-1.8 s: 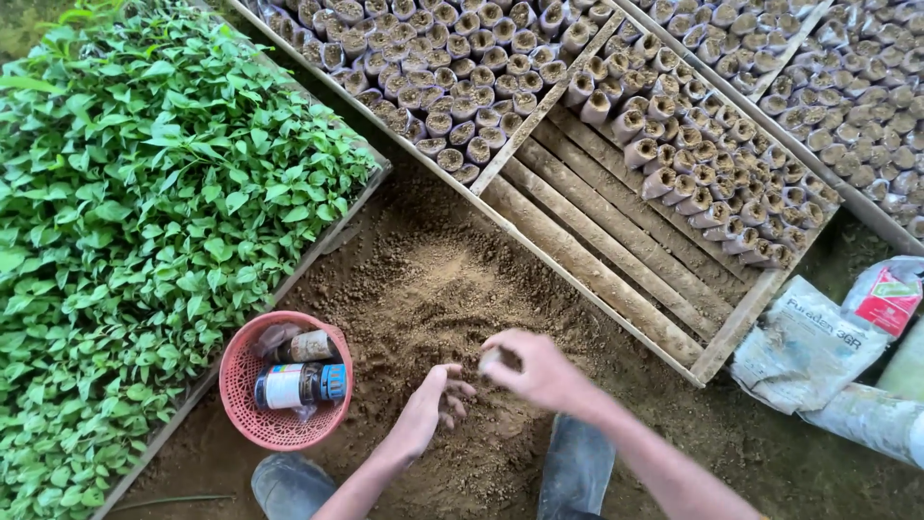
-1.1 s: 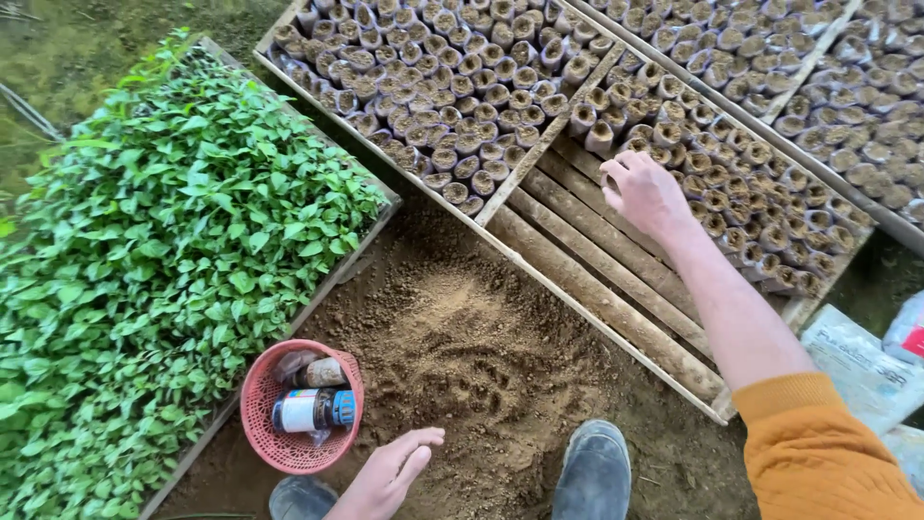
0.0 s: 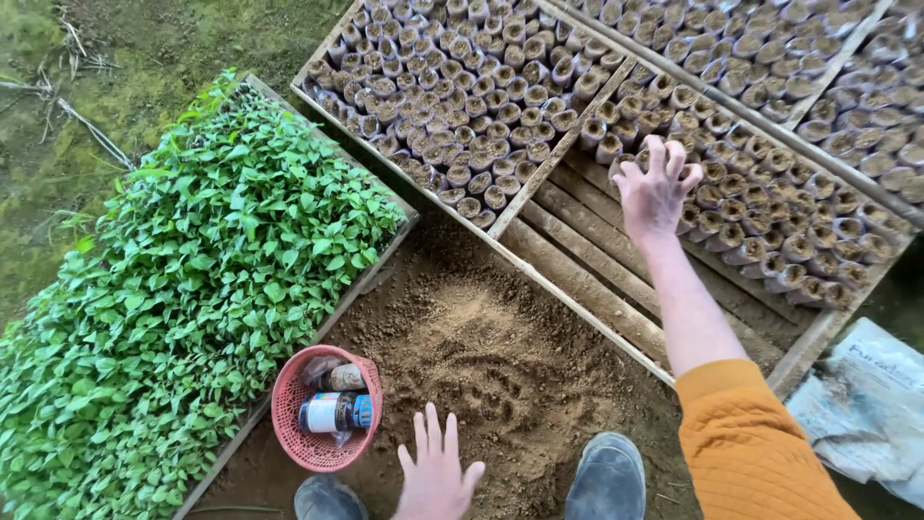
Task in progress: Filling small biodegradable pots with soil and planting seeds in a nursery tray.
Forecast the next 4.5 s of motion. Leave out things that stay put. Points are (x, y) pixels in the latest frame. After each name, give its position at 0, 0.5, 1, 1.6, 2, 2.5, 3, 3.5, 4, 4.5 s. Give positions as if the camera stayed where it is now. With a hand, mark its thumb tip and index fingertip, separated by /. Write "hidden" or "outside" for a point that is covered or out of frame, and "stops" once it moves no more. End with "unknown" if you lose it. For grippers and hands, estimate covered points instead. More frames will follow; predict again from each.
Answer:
left hand: (484, 461)/(449, 413) (519, 468)/(466, 447) (497, 446)/(449, 436) (324, 477)/(325, 463) (332, 468)/(347, 472) (328, 461)/(352, 448) (340, 440)/(342, 441) (330, 441)/(337, 445) (336, 452)/(337, 444) (368, 439)/(367, 447)
right hand: (613, 174)/(626, 168) (521, 423)/(536, 379) (513, 459)/(514, 418) (521, 455)/(519, 408) (531, 466)/(531, 423) (533, 476)/(534, 432) (540, 500)/(528, 485) (592, 495)/(586, 483) (602, 477)/(600, 454) (516, 461)/(518, 418)

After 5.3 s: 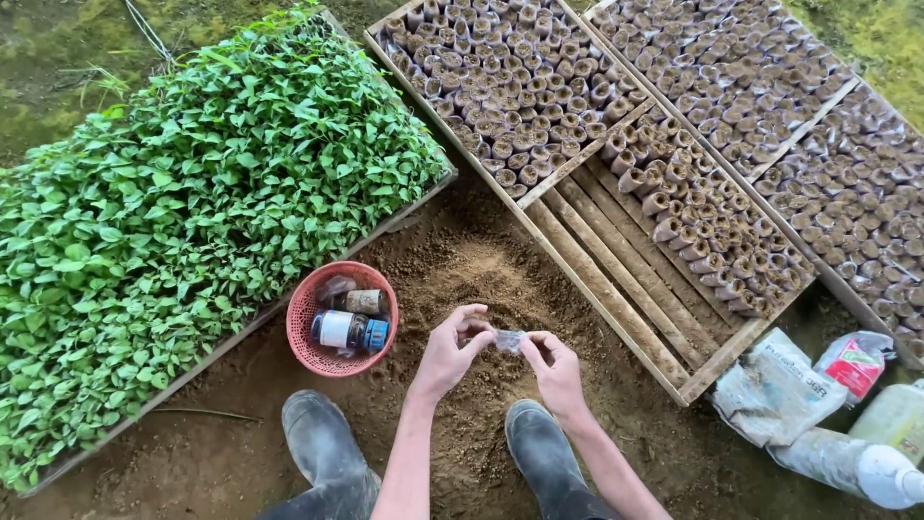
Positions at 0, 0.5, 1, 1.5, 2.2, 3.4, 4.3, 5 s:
small clear plastic pot sleeve: (508, 341) (506, 349) (504, 347) (513, 343) (517, 342) (512, 350) (491, 297) (458, 345)
left hand: (493, 334)/(489, 306) (491, 343)/(503, 325) (496, 333)/(500, 336) (489, 326)/(495, 317) (501, 328)/(500, 318) (512, 346)/(505, 314) (520, 299)/(507, 282) (462, 400)/(448, 372)
right hand: (524, 341)/(518, 338) (521, 352)/(517, 346) (518, 356)/(518, 341) (525, 347)/(522, 348) (529, 345)/(527, 346) (512, 349)/(512, 353) (498, 331)/(512, 294) (484, 337)/(487, 318)

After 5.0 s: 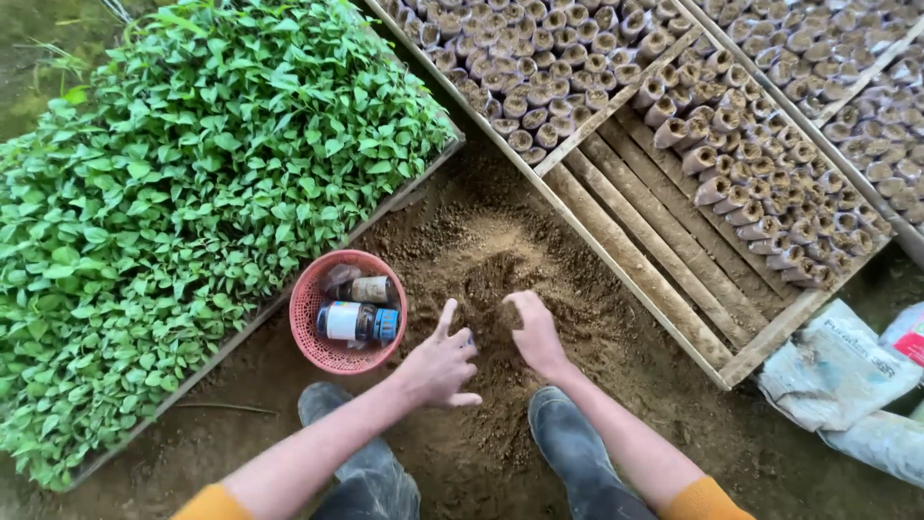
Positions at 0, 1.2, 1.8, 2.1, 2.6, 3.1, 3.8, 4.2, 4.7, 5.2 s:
left hand: (478, 401)/(462, 369) (500, 386)/(479, 359) (498, 386)/(471, 364) (504, 382)/(478, 358) (493, 382)/(464, 361) (495, 387)/(469, 365) (493, 382)/(466, 358) (494, 384)/(468, 362) (495, 381)/(466, 358) (494, 386)/(461, 358)
right hand: (501, 324)/(502, 304) (511, 363)/(490, 339) (523, 337)/(503, 318) (500, 360)/(500, 310) (493, 357)/(516, 327) (515, 331)/(502, 316) (483, 368)/(481, 316) (509, 325)/(495, 319) (506, 345)/(503, 304) (493, 346)/(484, 314)

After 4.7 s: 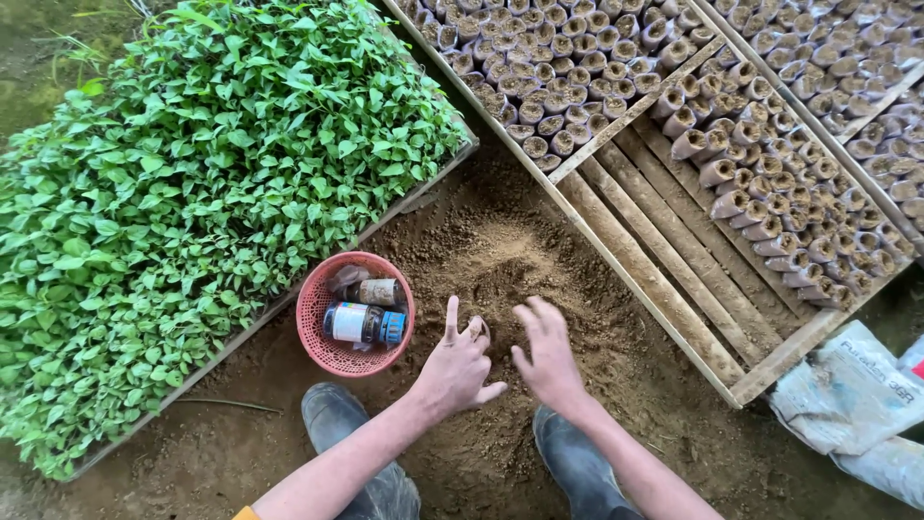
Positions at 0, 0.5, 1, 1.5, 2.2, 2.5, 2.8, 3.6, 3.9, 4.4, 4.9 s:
small clear plastic pot sleeve: (482, 338) (474, 336) (485, 343) (488, 345) (482, 359) (470, 353) (471, 351) (482, 350) stops
left hand: (504, 385)/(475, 360) (503, 391)/(470, 360) (511, 392)/(479, 358) (500, 366)/(483, 360) (489, 335)/(490, 345) (473, 320)/(487, 342) (471, 319)/(487, 341) (489, 321)/(502, 341) (490, 324)/(499, 346) (499, 326)/(499, 348) (491, 327)/(499, 347)
right hand: (516, 348)/(515, 308) (502, 348)/(495, 316) (510, 359)/(492, 336) (501, 338)/(499, 335) (485, 370)/(487, 359) (504, 342)/(497, 316) (513, 334)/(504, 328) (501, 358)/(486, 347) (496, 352)/(495, 345) (484, 344)/(482, 332) (557, 318)/(551, 316)

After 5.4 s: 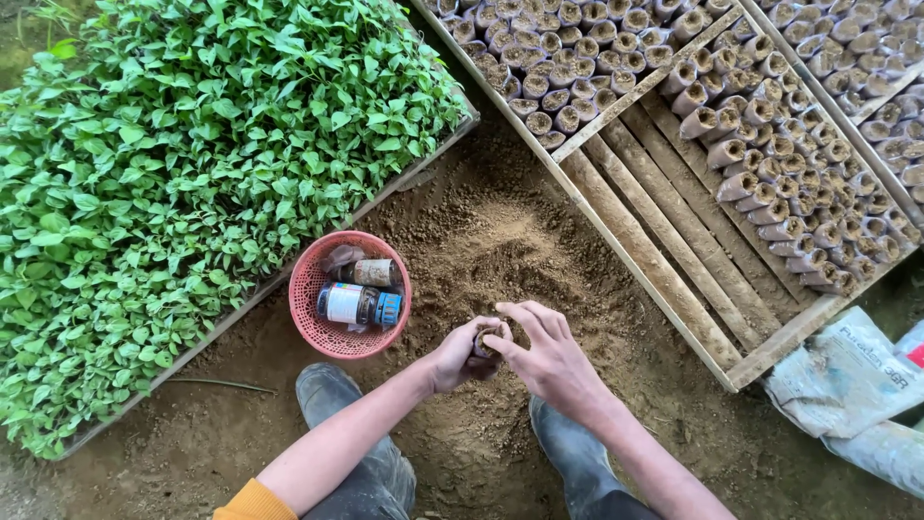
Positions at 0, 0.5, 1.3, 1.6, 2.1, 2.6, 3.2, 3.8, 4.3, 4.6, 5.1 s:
small clear plastic pot sleeve: (487, 344) (484, 344) (465, 327) (481, 332) (479, 332) (480, 336) (482, 331) (494, 341) (491, 337) (484, 332) (482, 331)
left hand: (501, 316)/(511, 339) (500, 319)/(499, 344) (475, 305)/(485, 320) (488, 303)/(497, 318) (493, 303)/(503, 322) (488, 311)/(500, 330) (489, 305)/(501, 324) (497, 316)/(507, 328) (494, 317)/(500, 328) (485, 312)/(493, 324) (485, 311)/(493, 322)
right hand: (512, 344)/(491, 337) (497, 359)/(496, 347) (525, 325)/(517, 316) (482, 344)/(481, 318) (480, 365)/(478, 323) (476, 368)/(473, 324) (495, 353)/(493, 314) (495, 338)/(504, 331) (515, 333)/(513, 331) (536, 313)/(531, 321) (532, 307)/(533, 327)

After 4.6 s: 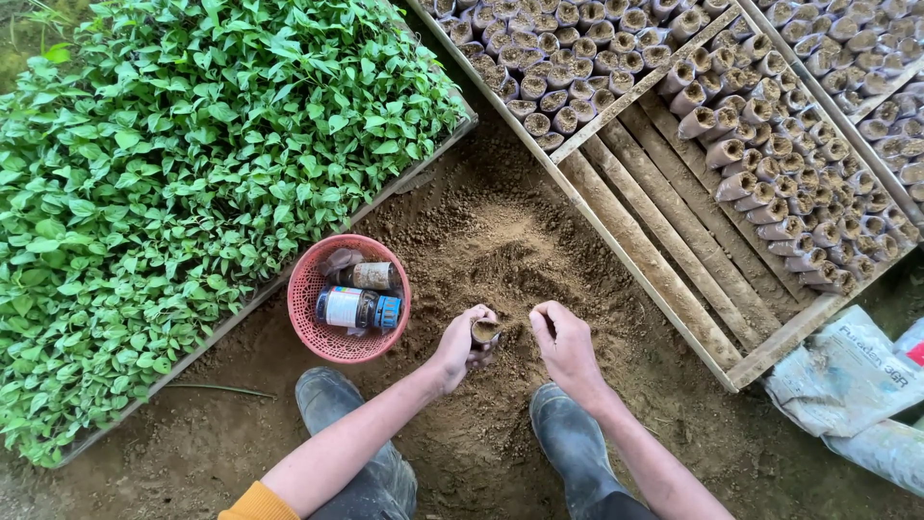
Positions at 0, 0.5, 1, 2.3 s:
small clear plastic pot sleeve: (484, 334) (482, 333) (487, 335) (490, 352)
left hand: (485, 313)/(492, 325) (485, 312)/(493, 324) (493, 311)/(505, 326) (470, 305)/(524, 319)
right hand: (536, 315)/(531, 322) (532, 308)/(533, 328) (487, 360)/(485, 322) (490, 362)/(490, 341)

